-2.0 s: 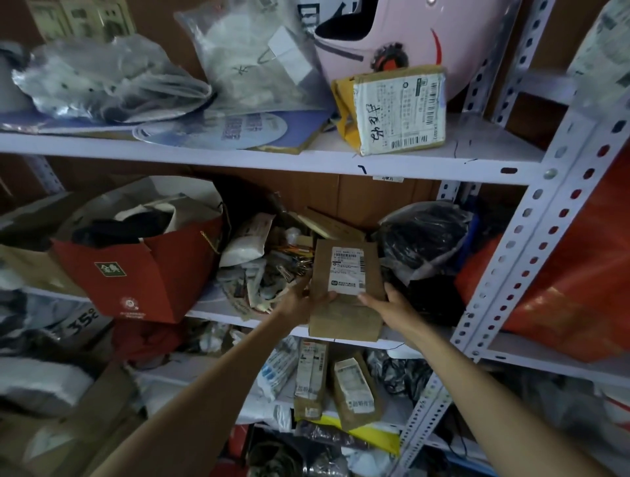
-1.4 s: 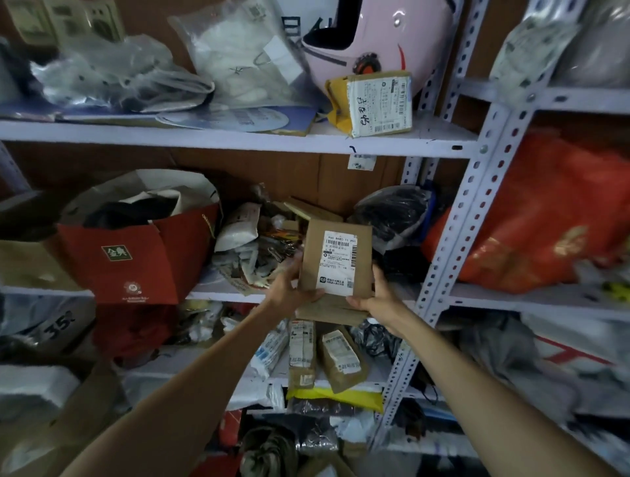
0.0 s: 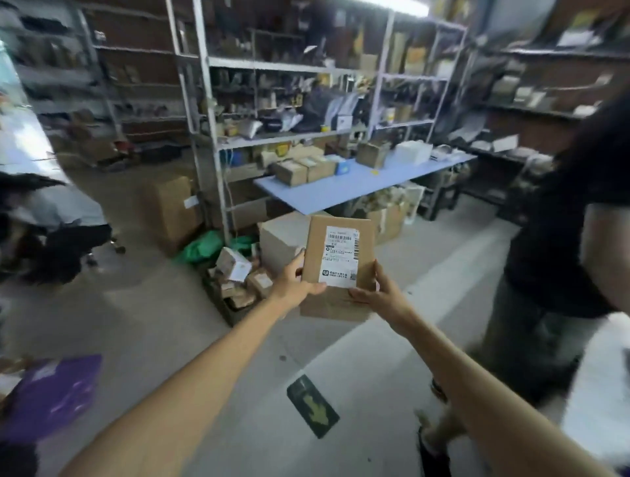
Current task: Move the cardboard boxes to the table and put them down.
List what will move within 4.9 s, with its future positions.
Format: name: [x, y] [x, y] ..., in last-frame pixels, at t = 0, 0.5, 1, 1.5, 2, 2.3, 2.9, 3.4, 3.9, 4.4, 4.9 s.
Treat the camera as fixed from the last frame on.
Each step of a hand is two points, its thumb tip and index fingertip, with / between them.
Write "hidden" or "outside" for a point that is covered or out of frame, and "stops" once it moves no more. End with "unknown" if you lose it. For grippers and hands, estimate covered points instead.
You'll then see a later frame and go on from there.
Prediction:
brown cardboard box with white shipping label: [339, 265] [387, 281] [415, 237] [437, 206] [447, 181] [443, 173] [413, 148] [372, 147] [353, 155] [340, 162] [342, 166]
left hand: [326, 288]/[306, 250] [369, 299]/[368, 260] [401, 247]/[399, 221] [426, 212]/[424, 195] [438, 186]/[435, 174] [437, 179]/[434, 169] [411, 154]/[402, 148] [370, 154]/[360, 150] [351, 158]/[343, 158] [340, 166]/[331, 166] [342, 168]/[332, 168]
right hand: [351, 294]/[359, 261] [388, 308]/[408, 279] [418, 255]/[433, 236] [437, 216]/[454, 205] [448, 189]/[458, 183] [446, 181]/[451, 172] [418, 158]/[417, 150] [379, 151]/[373, 147] [361, 156]/[353, 155] [349, 163]/[343, 160] [350, 168]/[344, 163]

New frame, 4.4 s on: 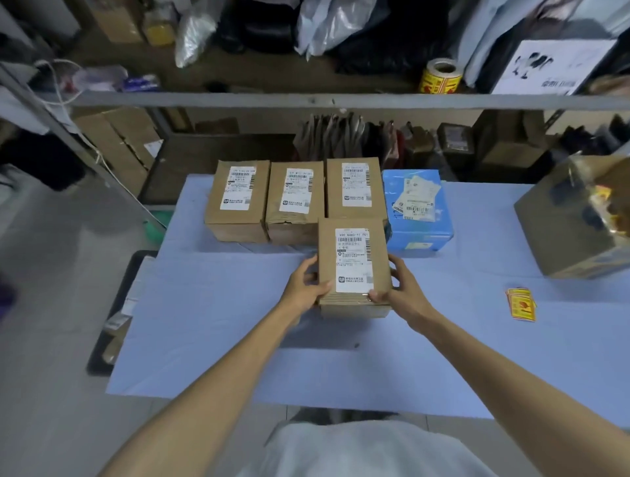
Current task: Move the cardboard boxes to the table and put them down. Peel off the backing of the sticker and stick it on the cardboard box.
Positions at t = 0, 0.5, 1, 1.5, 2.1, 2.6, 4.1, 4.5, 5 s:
brown cardboard box with white shipping label: [353, 266] [361, 274] [370, 282] [424, 290] [442, 294] [444, 296] [439, 304] stops
yellow and red fragile sticker: [521, 304] [521, 304] [521, 304] [521, 304] [521, 304] [521, 304] hidden [429, 262] [429, 269]
left hand: [333, 287]/[319, 259] [345, 291]/[326, 262] [356, 303]/[337, 263] [414, 309]/[388, 269] [424, 310]/[404, 276] [428, 310]/[405, 276] [477, 242]/[477, 252] [445, 256]/[447, 255] [442, 271]/[437, 265]
right hand: [366, 297]/[379, 256] [373, 304]/[389, 260] [383, 301]/[398, 268] [441, 309]/[452, 273] [462, 314]/[473, 281] [464, 315]/[471, 280] [498, 270]/[478, 252] [462, 267]/[465, 254] [459, 275]/[463, 257]

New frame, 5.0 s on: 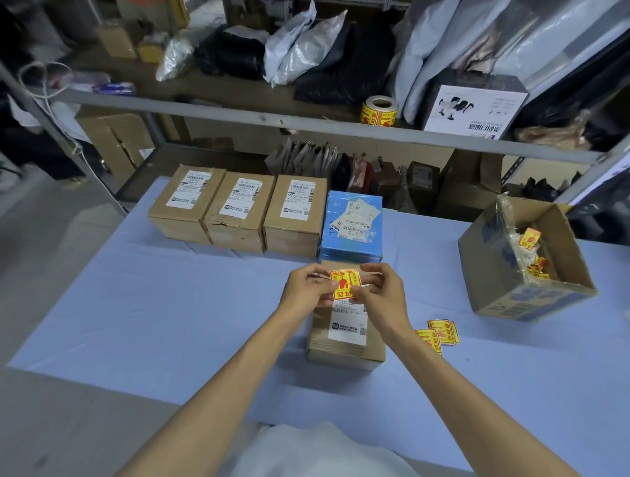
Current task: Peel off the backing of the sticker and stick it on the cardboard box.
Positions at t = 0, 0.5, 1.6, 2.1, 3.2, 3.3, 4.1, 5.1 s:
yellow and red fragile sticker: [345, 284] [352, 286] [363, 269] [363, 269] [364, 267] [364, 267] [348, 269] [350, 276]
left hand: [338, 281]/[334, 275] [346, 287]/[340, 281] [344, 262]/[342, 260] [349, 262]/[348, 260] [349, 267]/[351, 270] stops
right hand: [354, 287]/[362, 270] [350, 275]/[353, 269] [360, 259]/[361, 253] [364, 257]/[369, 248] [362, 254]/[364, 247] [362, 255]/[365, 247] [352, 260]/[348, 263] [354, 265]/[348, 271]

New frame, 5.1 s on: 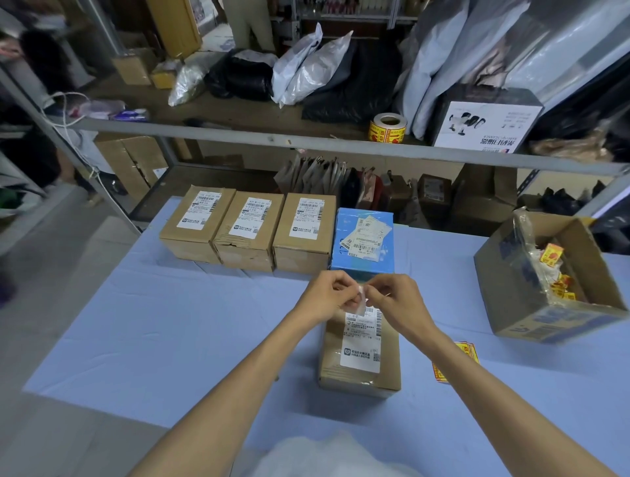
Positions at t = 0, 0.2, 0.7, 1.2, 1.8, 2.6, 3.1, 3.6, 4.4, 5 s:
yellow and red fragile sticker: [361, 298] [364, 297] [362, 289] [363, 288] [364, 287] [365, 290] [362, 280] [367, 276] [367, 291] [374, 311]
white sticker backing paper: hidden [357, 297] [353, 289] [341, 286] hidden hidden [330, 280] hidden hidden hidden
left hand: [359, 288]/[360, 290] [357, 280]/[360, 286] [348, 284]/[343, 285] [333, 278]/[338, 273] [317, 267]/[328, 280] [371, 289]/[355, 284] [354, 278]/[355, 281] [328, 272]/[336, 273] [358, 287]/[355, 291] [365, 309]/[361, 311]
right hand: [366, 289]/[360, 295] [369, 286]/[361, 291] [373, 286]/[365, 289] [379, 286]/[373, 289] [384, 283]/[378, 287] [381, 286]/[376, 290] [372, 281]/[375, 283] [381, 280]/[379, 283] [378, 288]/[379, 295] [385, 311]/[387, 316]

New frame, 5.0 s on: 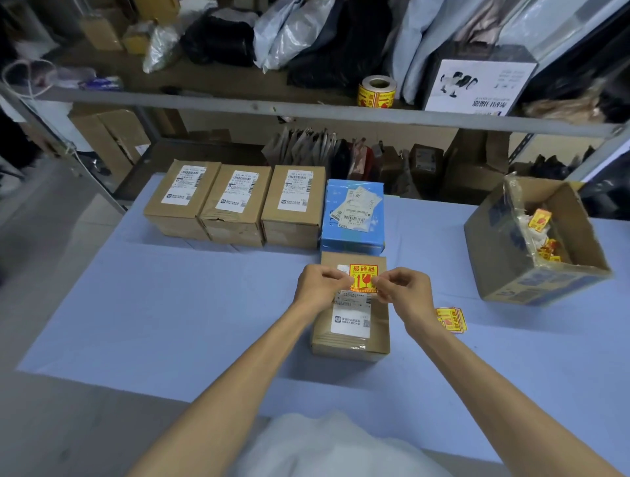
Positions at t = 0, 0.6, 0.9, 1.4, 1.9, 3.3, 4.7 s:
yellow and red fragile sticker: [363, 278] [366, 305] [366, 309] [366, 310] [366, 311] [365, 309] [368, 313]
left hand: [354, 277]/[351, 279] [356, 302]/[343, 291] [357, 305]/[342, 296] [356, 308]/[342, 297] [353, 303]/[329, 291] [361, 309]/[342, 287] [349, 288]/[335, 287]
right hand: [374, 278]/[376, 283] [376, 304]/[395, 294] [377, 308]/[396, 299] [374, 309]/[394, 301] [371, 307]/[398, 303] [374, 308]/[384, 285] [385, 292]/[387, 293]

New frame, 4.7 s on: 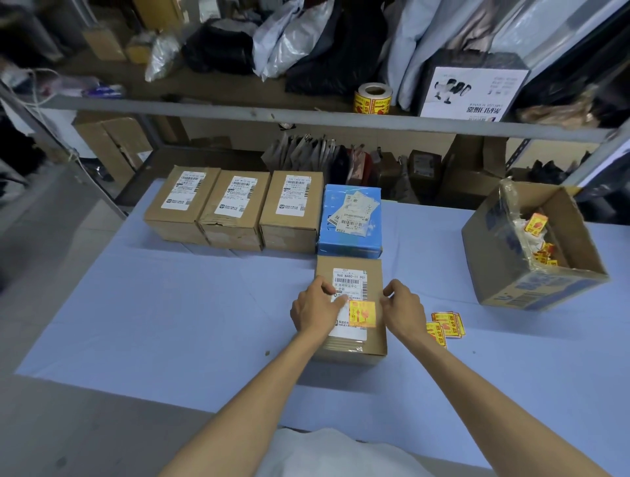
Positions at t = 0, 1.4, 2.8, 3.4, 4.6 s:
white sticker backing paper: [338, 296] [363, 236] [564, 221] [547, 210] hidden
left hand: [345, 292]/[331, 291] [362, 231]/[361, 230] [562, 220]/[560, 216] [555, 214]/[548, 200] [339, 294]/[321, 272]
right hand: [382, 296]/[384, 296] [362, 235]/[367, 234] [574, 221]/[570, 220] [580, 210]/[580, 202] [369, 307]/[391, 279]

